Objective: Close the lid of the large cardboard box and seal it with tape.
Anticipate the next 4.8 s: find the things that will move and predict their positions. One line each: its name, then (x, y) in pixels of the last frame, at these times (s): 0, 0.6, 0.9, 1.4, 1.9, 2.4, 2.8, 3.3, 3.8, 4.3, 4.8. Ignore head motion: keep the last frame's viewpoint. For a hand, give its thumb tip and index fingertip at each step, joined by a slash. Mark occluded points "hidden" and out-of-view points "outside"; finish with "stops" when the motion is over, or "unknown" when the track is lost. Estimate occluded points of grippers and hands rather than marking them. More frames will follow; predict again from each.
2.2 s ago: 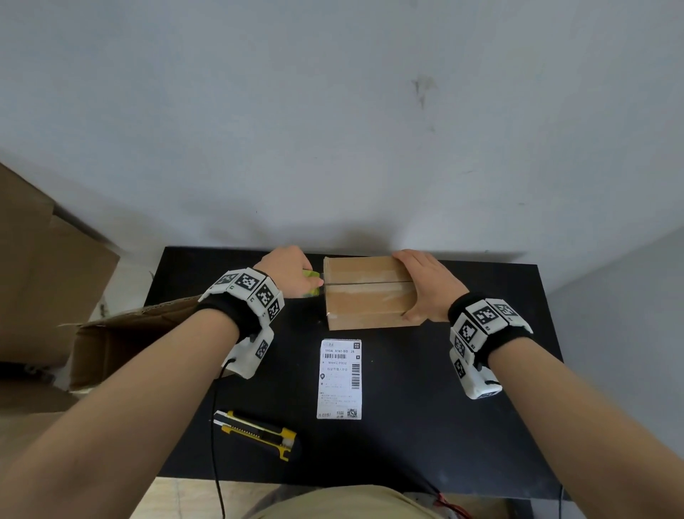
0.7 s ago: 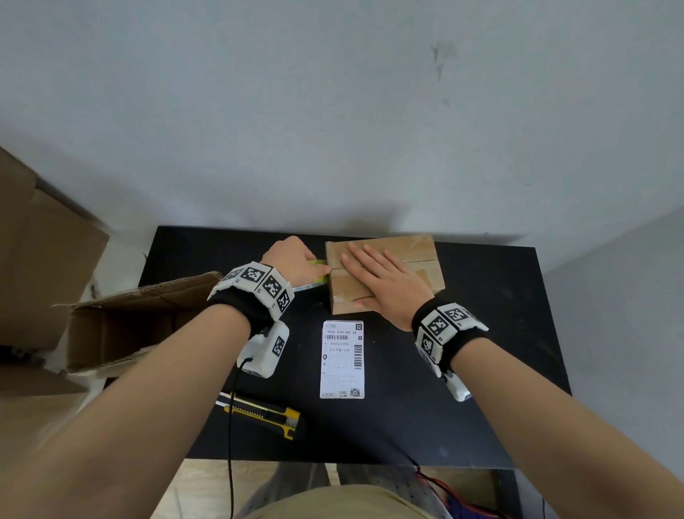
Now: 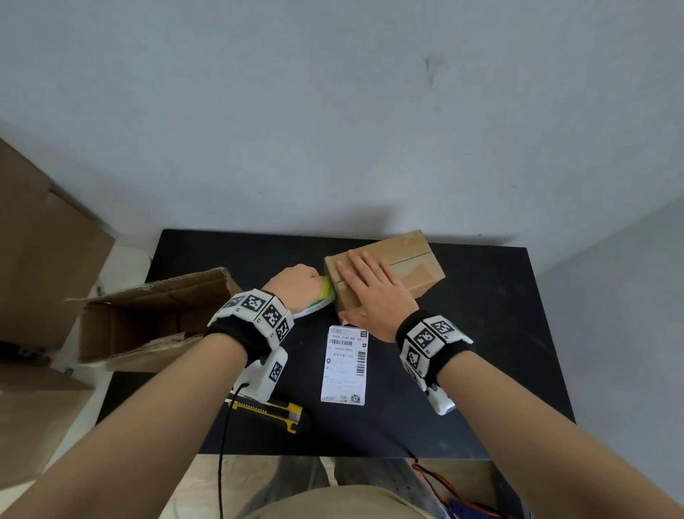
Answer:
closed cardboard box: (386, 271) (378, 255) (371, 253) stops
yellow-green tape roll: (318, 296) (320, 304) (322, 307) (324, 304) (310, 321) (310, 321) (310, 321) (310, 321) (318, 312) (318, 322) (317, 326)
yellow and black utility knife: (267, 411) (267, 411) (267, 411) (267, 411) (267, 411) (252, 413) (254, 410) (324, 383) (352, 322) (347, 315) (342, 316)
left hand: (314, 279)/(317, 288) (321, 290)/(319, 301) (325, 294)/(317, 295) (321, 305)/(317, 294) (259, 402)/(258, 392) (223, 451)/(230, 441) (218, 453)/(225, 445) (266, 399)/(273, 388) (310, 310)/(307, 287) (329, 306)/(327, 289) (328, 310)/(326, 292)
right hand: (340, 312)/(338, 260) (349, 299)/(327, 263) (350, 299)/(330, 261) (350, 301)/(347, 279) (298, 396)/(301, 370) (276, 430)/(278, 394) (281, 425)/(274, 392) (339, 405)/(340, 380) (361, 345)/(364, 333) (371, 339)/(367, 314) (371, 345)/(362, 316)

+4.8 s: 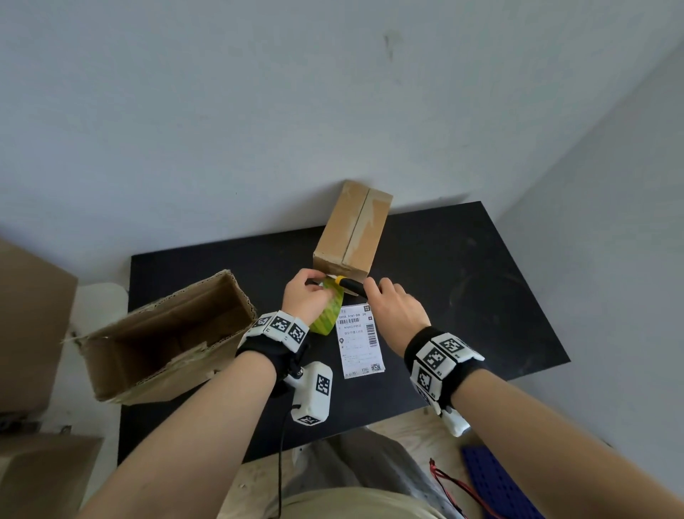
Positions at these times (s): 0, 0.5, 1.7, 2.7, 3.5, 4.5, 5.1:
yellow-green tape roll: (326, 307) (329, 301) (317, 321) (334, 298) (332, 301) (329, 286) (332, 279)
yellow and black utility knife: (354, 287) (357, 285) (363, 339) (377, 344) stops
left hand: (334, 288)/(326, 274) (331, 285)/(332, 274) (322, 305)/(319, 290) (348, 281)/(348, 266) (344, 277)/(328, 300) (348, 266)/(321, 290) (349, 262)/(328, 283)
right hand: (383, 308)/(368, 285) (386, 307)/(373, 283) (376, 349)/(371, 325) (362, 256)/(359, 260) (376, 264)/(373, 270) (403, 257)/(403, 265) (401, 255)/(404, 262)

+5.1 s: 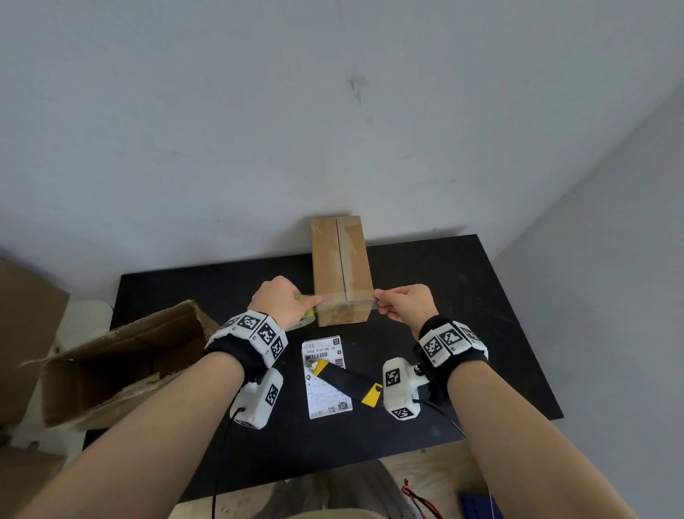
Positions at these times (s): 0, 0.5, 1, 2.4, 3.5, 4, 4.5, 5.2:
yellow-green tape roll: (302, 312) (316, 320) (309, 318) (287, 327) stops
yellow and black utility knife: (347, 381) (347, 381) (347, 381) (336, 376) (318, 351) (313, 343) (332, 363) (338, 383)
left hand: (321, 295)/(298, 317) (336, 300)/(313, 320) (312, 302)/(312, 303) (298, 312)/(298, 309) (294, 309)/(293, 312) (293, 309)/(291, 311) (288, 313)/(291, 311) (290, 319)/(293, 314)
right hand: (376, 291)/(378, 299) (378, 289)/(386, 300) (341, 324)/(326, 290) (348, 386)/(348, 363) (312, 365)/(323, 358) (332, 367)/(331, 350) (348, 388)/(344, 345) (337, 344)/(329, 317)

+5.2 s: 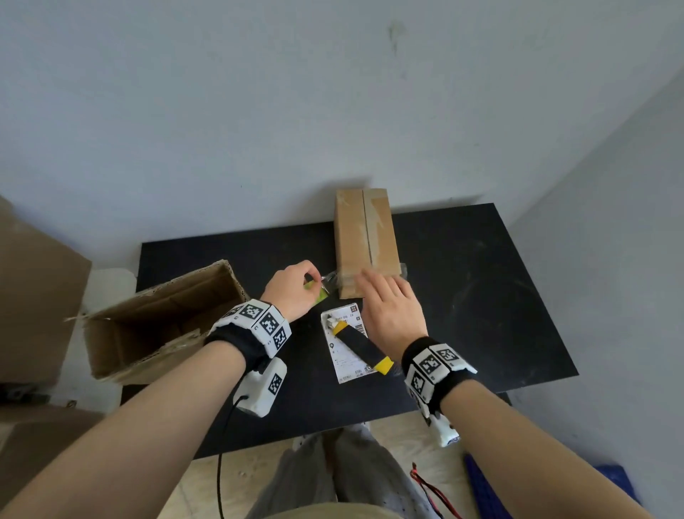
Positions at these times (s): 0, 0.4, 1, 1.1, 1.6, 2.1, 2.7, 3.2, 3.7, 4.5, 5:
yellow-green tape roll: (316, 291) (306, 288) (288, 298) (290, 300) (294, 302) (309, 299) stops
left hand: (319, 281)/(321, 277) (315, 286)/(314, 281) (317, 305)/(315, 300) (315, 312)/(318, 289) (310, 297)/(310, 281) (345, 269)/(348, 258) (333, 280)/(336, 252) (348, 280)/(344, 253) (356, 270)/(348, 256) (355, 279)/(348, 257) (345, 283)/(345, 256)
right hand: (367, 304)/(358, 279) (383, 288)/(361, 256) (382, 291)/(361, 256) (381, 293)/(360, 259) (389, 293)/(374, 253) (412, 297)/(405, 258) (413, 268)/(404, 249) (400, 273)/(392, 249) (397, 265)/(393, 251) (411, 266)/(393, 253) (407, 291)/(400, 261)

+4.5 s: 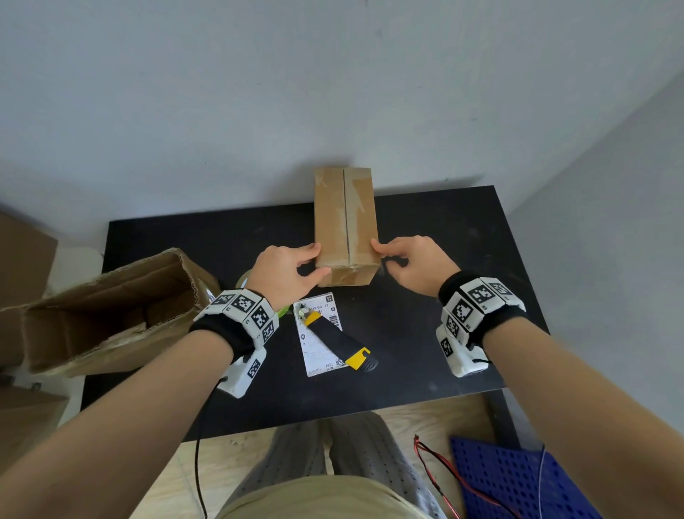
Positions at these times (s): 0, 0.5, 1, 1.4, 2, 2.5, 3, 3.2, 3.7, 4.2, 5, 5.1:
closed cardboard box: (346, 226) (346, 225) (346, 226) (345, 226) (344, 224) (343, 223) (353, 229) (354, 229) (359, 230) (369, 233) (352, 233) (354, 232)
left hand: (325, 271)/(320, 246) (315, 274)/(318, 244) (309, 271)/(317, 242) (314, 275)/(318, 244) (326, 270)/(318, 243) (333, 268)/(316, 246) (327, 288)/(329, 247) (312, 286)/(339, 255) (321, 258)/(356, 195) (319, 257)/(345, 189) (335, 247)/(328, 234) (335, 256)/(333, 235)
right hand: (388, 258)/(370, 242) (384, 284)/(378, 251) (395, 268)/(372, 235) (385, 261)/(368, 239) (375, 277)/(372, 250) (349, 278)/(373, 259) (383, 271)/(388, 239) (352, 271)/(395, 235) (370, 285)/(387, 224) (403, 277)/(407, 203) (374, 253)/(375, 224) (380, 254)/(378, 224)

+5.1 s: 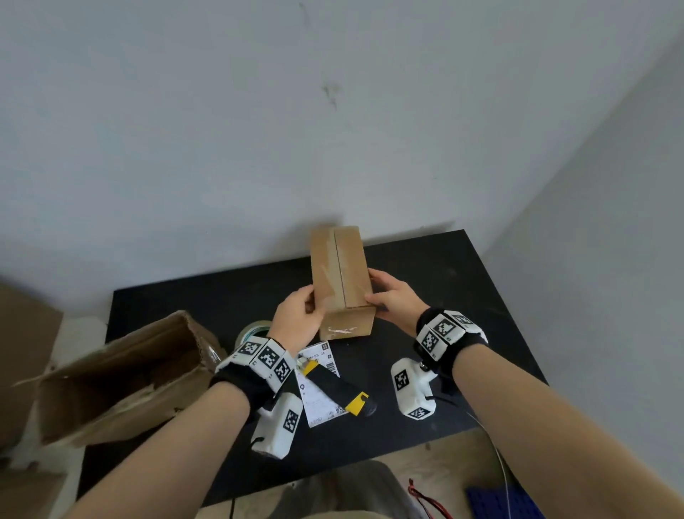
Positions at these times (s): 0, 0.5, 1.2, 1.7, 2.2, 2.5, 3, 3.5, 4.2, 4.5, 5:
yellow-green tape roll: (256, 338) (256, 338) (256, 338) (259, 346) (270, 360) (263, 361) (270, 361) (296, 364) (290, 332) (286, 333) (293, 330)
left hand: (327, 304)/(323, 286) (315, 310)/(319, 286) (277, 359)/(283, 341) (260, 383)/(268, 349) (277, 375)/(278, 364) (273, 371)/(272, 366) (272, 354)/(265, 353) (302, 367)/(295, 363) (292, 316)/(289, 330) (293, 312)/(284, 328) (316, 309)/(284, 334)
right hand: (367, 299)/(363, 272) (371, 298)/(366, 273) (303, 333)/(300, 324) (298, 372)/(290, 362) (298, 351)/(295, 345) (291, 349)/(288, 344) (297, 335)/(301, 319) (317, 336)/(321, 337) (385, 298)/(389, 303) (381, 297)/(383, 301) (386, 300)/(389, 304)

